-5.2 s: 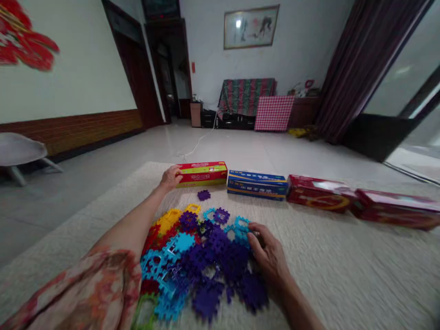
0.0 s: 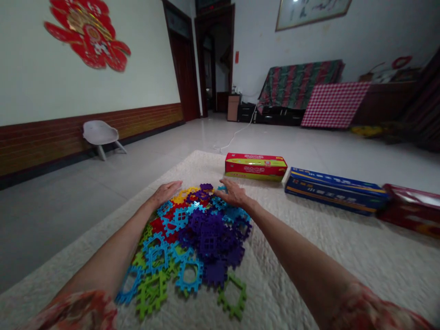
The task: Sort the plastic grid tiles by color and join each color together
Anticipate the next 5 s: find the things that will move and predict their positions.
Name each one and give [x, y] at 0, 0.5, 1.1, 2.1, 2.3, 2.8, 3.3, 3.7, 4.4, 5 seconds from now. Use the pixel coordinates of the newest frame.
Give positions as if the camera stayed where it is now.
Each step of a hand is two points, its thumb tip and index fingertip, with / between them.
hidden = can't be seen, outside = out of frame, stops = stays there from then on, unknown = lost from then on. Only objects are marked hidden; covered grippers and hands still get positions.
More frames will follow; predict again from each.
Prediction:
pile of colorful plastic grid tiles: [192, 237] [204, 248] [255, 271] [329, 323] [344, 328] [303, 309] [339, 321] [352, 319] outside outside
green open-frame tile: hidden [150, 220] [150, 220] [150, 220] [159, 219] [181, 219] [204, 219] [236, 220] stops
solid green tile: hidden hidden hidden hidden hidden hidden hidden hidden [255, 309] [262, 279]
left hand: [182, 184]/[183, 184] [209, 191]/[210, 190] [272, 209]/[273, 207] [238, 201]/[238, 195] [171, 213]/[174, 203] [163, 223]/[167, 218] [198, 229]/[203, 224] [243, 236]/[244, 230] [324, 240]/[316, 234] [246, 278]/[240, 266]
right hand: [214, 191]/[219, 181] [213, 203]/[213, 193] [284, 226]/[280, 212] [353, 281]/[336, 254] outside/[244, 315] outside/[132, 319] [188, 327]/[187, 317] [248, 315]/[240, 308] [375, 303]/[360, 287] unknown

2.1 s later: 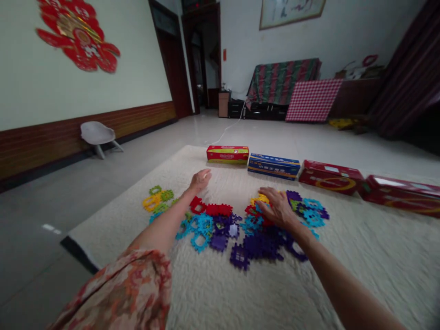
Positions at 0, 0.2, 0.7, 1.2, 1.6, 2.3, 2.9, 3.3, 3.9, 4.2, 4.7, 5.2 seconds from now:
pile of colorful plastic grid tiles: [251, 225] [253, 222] [243, 224] [255, 223] [263, 223] [287, 226] [287, 233] [290, 239] [296, 232] [299, 231] [285, 231] [280, 226]
green open-frame tile: [155, 190] [161, 189] [176, 188] [190, 187] [211, 186] [212, 186] [212, 186] [212, 186] [212, 186] [212, 186] [212, 186] [225, 194]
solid green tile: hidden hidden hidden hidden hidden [211, 214] [220, 209] stops
left hand: [211, 174]/[212, 171] [169, 184]/[171, 179] [164, 191]/[167, 190] [187, 191]/[191, 191] [214, 193]/[216, 192] [257, 190]/[256, 189] [213, 212]/[211, 208] [240, 227]/[240, 221] [244, 233]/[247, 228] [243, 225]/[244, 218] [247, 185]/[247, 182] [230, 195]/[229, 193]
right hand: [259, 201]/[257, 193] [208, 230]/[204, 213] [146, 249]/[152, 229] [180, 228]/[181, 228] [210, 223]/[208, 223] [266, 209]/[265, 206] [261, 269]/[261, 244] [266, 308]/[266, 263] [271, 278]/[260, 255] [264, 265]/[257, 245] [288, 213]/[293, 200] [321, 226]/[324, 218]

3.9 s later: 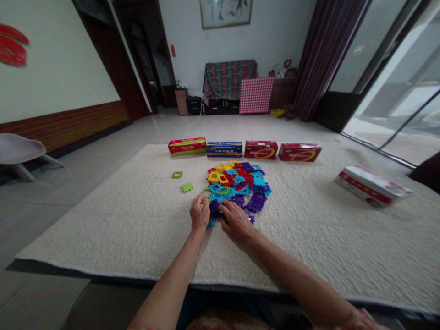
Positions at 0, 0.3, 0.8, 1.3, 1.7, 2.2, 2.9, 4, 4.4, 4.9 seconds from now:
green open-frame tile: [177, 175] [177, 175] [177, 175] [190, 178] hidden hidden hidden hidden hidden hidden
solid green tile: [186, 188] [186, 188] [186, 188] [186, 188] [201, 187] [201, 184] [203, 181] hidden hidden hidden
left hand: [205, 198]/[207, 195] [203, 192]/[205, 189] [203, 164]/[204, 163] [194, 178]/[193, 177] [205, 187]/[203, 182] [204, 188]/[204, 178] [209, 172]/[205, 168] [216, 200]/[210, 188] [217, 201]/[212, 190] [215, 202]/[213, 191]
right hand: [225, 219]/[216, 207] [219, 213]/[213, 202] [232, 176]/[234, 167] [254, 180]/[256, 175] [260, 180]/[262, 176] [258, 182]/[258, 177] [256, 180]/[257, 176] [257, 181]/[257, 176] [238, 222]/[236, 203] [229, 219]/[227, 202]

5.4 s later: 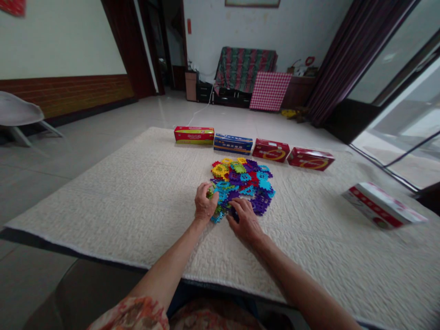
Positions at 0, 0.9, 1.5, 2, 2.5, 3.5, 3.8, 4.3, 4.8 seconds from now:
left hand: [216, 192]/[214, 185] [225, 195]/[227, 191] [236, 175]/[239, 170] [243, 158]/[246, 158] [224, 201]/[223, 190] [224, 214]/[227, 196] [225, 212]/[229, 199] [225, 212]/[228, 202] [226, 215]/[232, 203]
right hand: [230, 216]/[227, 204] [222, 224]/[224, 202] [241, 190]/[238, 180] [248, 173]/[248, 162] [238, 218]/[238, 200] [234, 221]/[239, 200] [236, 224]/[239, 201] [237, 224]/[237, 204] [235, 226]/[237, 204]

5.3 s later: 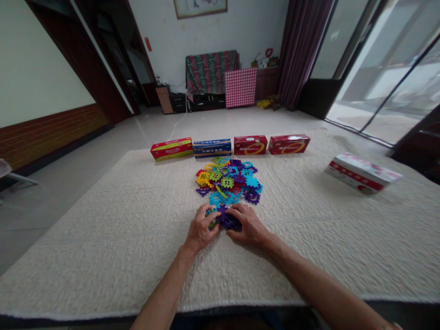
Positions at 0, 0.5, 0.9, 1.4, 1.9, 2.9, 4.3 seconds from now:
left hand: [215, 223]/[220, 214] [219, 214]/[221, 205] [231, 207]/[226, 196] [227, 166]/[229, 159] [203, 168]/[206, 166] [226, 162]/[228, 161] [203, 161]/[205, 161]
right hand: [231, 230]/[225, 213] [233, 222]/[228, 209] [235, 209]/[235, 198] [230, 165]/[232, 158] [244, 168]/[242, 165] [239, 165]/[237, 162] [250, 155]/[246, 156]

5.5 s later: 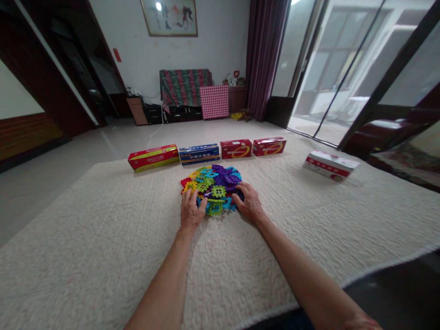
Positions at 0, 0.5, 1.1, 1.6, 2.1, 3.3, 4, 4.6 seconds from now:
left hand: [204, 199]/[199, 190] [205, 200]/[199, 191] [203, 202]/[199, 193] [200, 197]/[195, 189] [198, 186]/[194, 183] [198, 184]/[194, 184] [198, 187]/[194, 181] [248, 184]/[248, 171]
right hand: [233, 195]/[233, 189] [232, 197]/[231, 190] [231, 202]/[227, 195] [232, 201]/[230, 192] [245, 182]/[243, 175] [245, 188]/[243, 180] [238, 177]/[236, 172] [250, 176]/[248, 173]

